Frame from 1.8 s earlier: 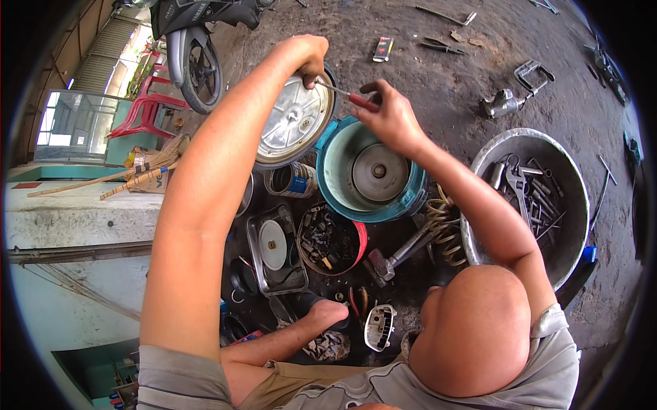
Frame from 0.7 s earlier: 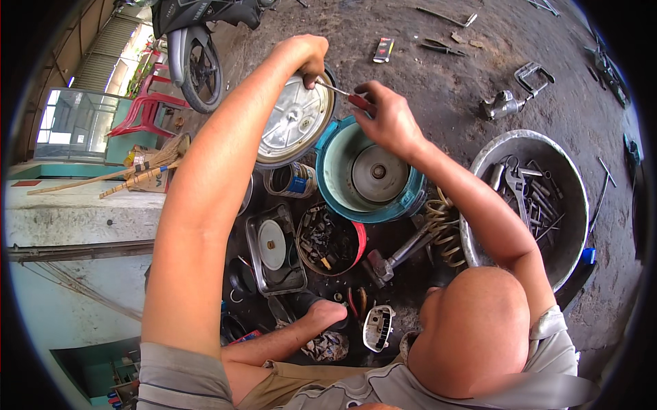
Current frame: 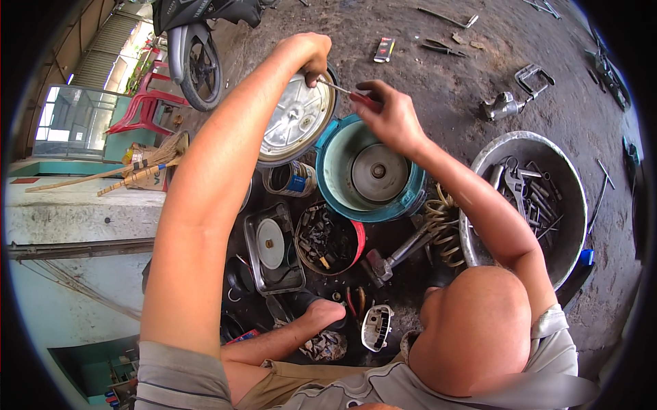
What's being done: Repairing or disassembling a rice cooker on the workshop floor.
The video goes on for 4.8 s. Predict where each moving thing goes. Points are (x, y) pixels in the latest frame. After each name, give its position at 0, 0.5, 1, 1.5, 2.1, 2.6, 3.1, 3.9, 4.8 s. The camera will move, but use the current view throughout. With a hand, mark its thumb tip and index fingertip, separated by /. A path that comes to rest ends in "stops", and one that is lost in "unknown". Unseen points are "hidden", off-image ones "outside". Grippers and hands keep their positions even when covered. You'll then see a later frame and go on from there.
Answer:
red-handled screwdriver: (353, 95) (353, 95) (353, 97) (352, 96) (329, 93) (350, 95) (352, 97) (348, 103) (350, 106)
teal rice cooker's hinged lid: (295, 115) (294, 114) (294, 114) (293, 115) (273, 110) (291, 115) stops
right hand: (359, 94)/(357, 93) (358, 96)/(357, 95) (359, 95)/(352, 101) (357, 106)/(357, 91) (365, 100)/(358, 100) (357, 100)/(350, 104) (357, 104)/(356, 89) (350, 106)/(346, 109) (352, 102)/(345, 107)

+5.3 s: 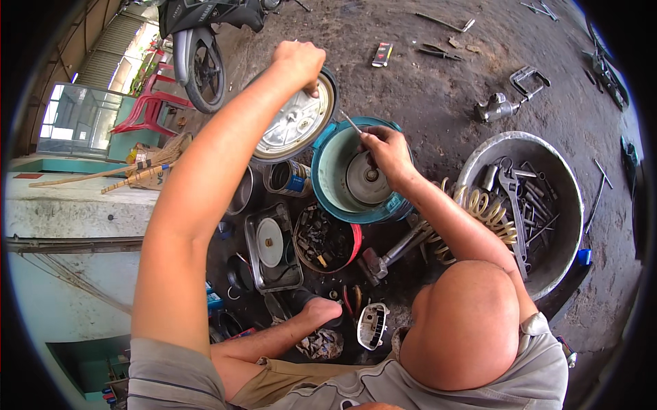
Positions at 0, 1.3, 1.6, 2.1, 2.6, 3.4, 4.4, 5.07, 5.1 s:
red-handled screwdriver: (360, 132) (418, 117) (418, 115) (338, 120) (317, 126) (313, 121) (465, 157) (424, 260) (424, 260)
left hand: (313, 96)/(306, 69) (384, 133)/(374, 121) (402, 177)/(412, 175) (222, 91)/(228, 87) (236, 71)/(246, 83) (234, 72)/(243, 85) (387, 304)/(391, 297) (391, 327)/(394, 319) (380, 312)/(380, 306)
right hand: (364, 134)/(360, 135) (404, 120)/(401, 124) (406, 118)/(406, 118) (339, 121)/(329, 98) (327, 128)/(316, 116) (320, 127)/(312, 110) (454, 158)/(453, 153) (427, 255)/(427, 247) (424, 255)/(425, 249)

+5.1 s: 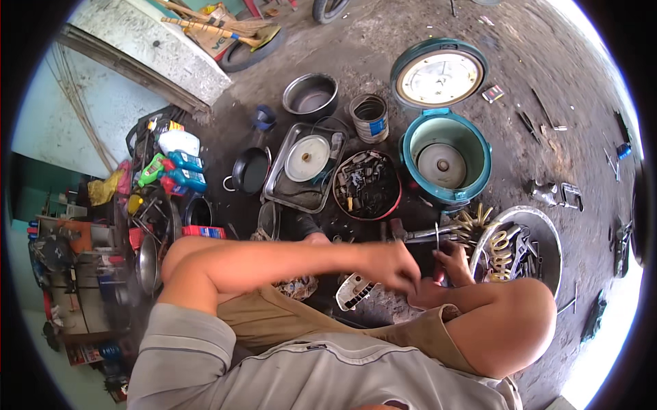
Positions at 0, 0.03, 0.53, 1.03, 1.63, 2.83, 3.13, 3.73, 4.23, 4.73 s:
red-handled screwdriver: (438, 256) (437, 256) (413, 263) (413, 263) (413, 263) hidden hidden hidden hidden hidden
round metal inner lid plate: (307, 158) (307, 158) (308, 157) (302, 141) (389, 89) (455, 113) (446, 121) (446, 135) (454, 125) (440, 87)
left hand: (410, 292)/(413, 286) (405, 274)/(405, 269) (305, 186)/(307, 177) (290, 147)/(288, 142) (344, 35)/(354, 31) (427, 118)/(432, 109) (419, 132)/(428, 126) (421, 156)/(429, 156) (432, 128)/(440, 122) (419, 77)/(422, 64)
right hand: (437, 255)/(438, 249) (433, 254)/(435, 250) (435, 256)/(434, 252) (559, 252)/(528, 245) (449, 19)/(437, 47) (457, 120)/(460, 118) (458, 129)/(450, 119) (458, 148)/(447, 127) (462, 137)/(452, 125) (448, 107)/(449, 106)

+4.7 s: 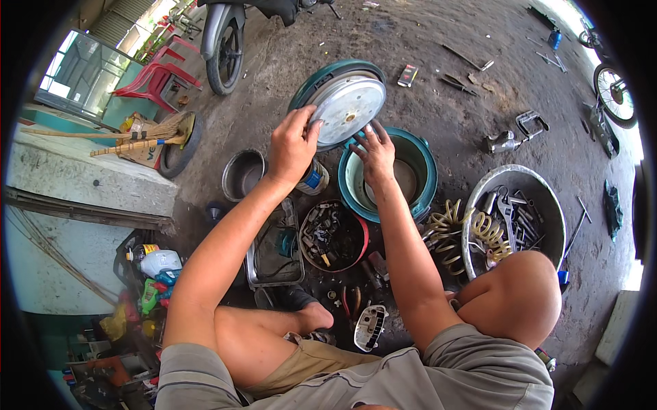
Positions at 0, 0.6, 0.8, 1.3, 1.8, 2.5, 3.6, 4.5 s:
round metal inner lid plate: (348, 114) (352, 114) (364, 123) (365, 138) (365, 145) (352, 122) (367, 134) (344, 114)
left hand: (319, 123)/(315, 108) (329, 125)/(335, 110) (336, 142)/(345, 127) (345, 162)/(355, 152) (325, 133)/(323, 120) (305, 132)/(321, 151) (330, 155)/(330, 162) (311, 142)/(322, 148)
right hand: (367, 126)/(370, 121) (361, 128)/(366, 125) (371, 128)/(366, 127) (383, 134)/(371, 130) (419, 138)/(394, 126) (377, 140)/(378, 138) (395, 141)/(383, 128) (337, 126)/(352, 117)

